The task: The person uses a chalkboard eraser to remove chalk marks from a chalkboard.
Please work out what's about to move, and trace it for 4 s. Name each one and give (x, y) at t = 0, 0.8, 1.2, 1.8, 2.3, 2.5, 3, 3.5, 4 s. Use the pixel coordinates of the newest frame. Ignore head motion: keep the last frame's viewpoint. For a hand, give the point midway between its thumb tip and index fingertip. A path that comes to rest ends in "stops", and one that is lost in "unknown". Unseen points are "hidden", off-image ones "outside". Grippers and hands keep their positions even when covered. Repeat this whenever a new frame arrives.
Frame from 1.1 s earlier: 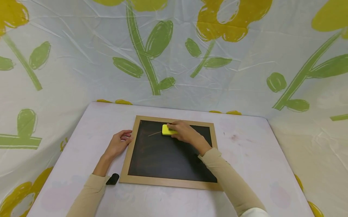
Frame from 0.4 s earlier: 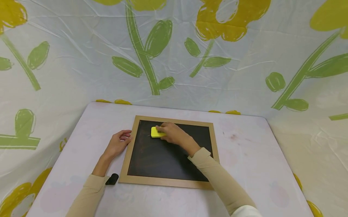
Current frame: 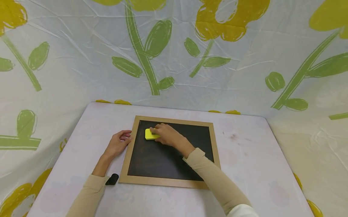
yellow and black chalkboard eraser: (154, 134) (154, 134) (164, 132) (175, 130) (176, 130) (177, 130) (180, 131) (183, 134) (189, 138)
right hand: (158, 135) (158, 135) (168, 133) (179, 131) (181, 131) (182, 131) (184, 132) (188, 134) (193, 138)

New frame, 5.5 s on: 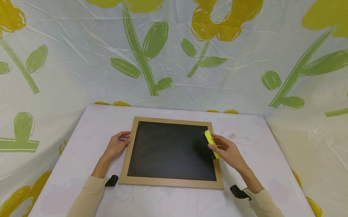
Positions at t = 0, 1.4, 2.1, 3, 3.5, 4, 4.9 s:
yellow and black chalkboard eraser: (211, 145) (234, 143) (238, 145) (236, 145) (235, 144) (238, 145) (231, 143)
right hand: (216, 141) (244, 138) (248, 141) (244, 141) (245, 141) (251, 143) (239, 141)

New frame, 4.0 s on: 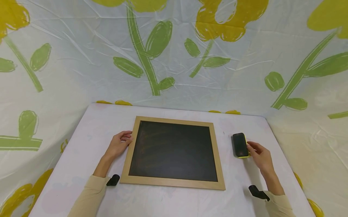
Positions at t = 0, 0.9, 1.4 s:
yellow and black chalkboard eraser: (240, 145) (232, 144) (241, 146)
right hand: (253, 144) (240, 142) (248, 145)

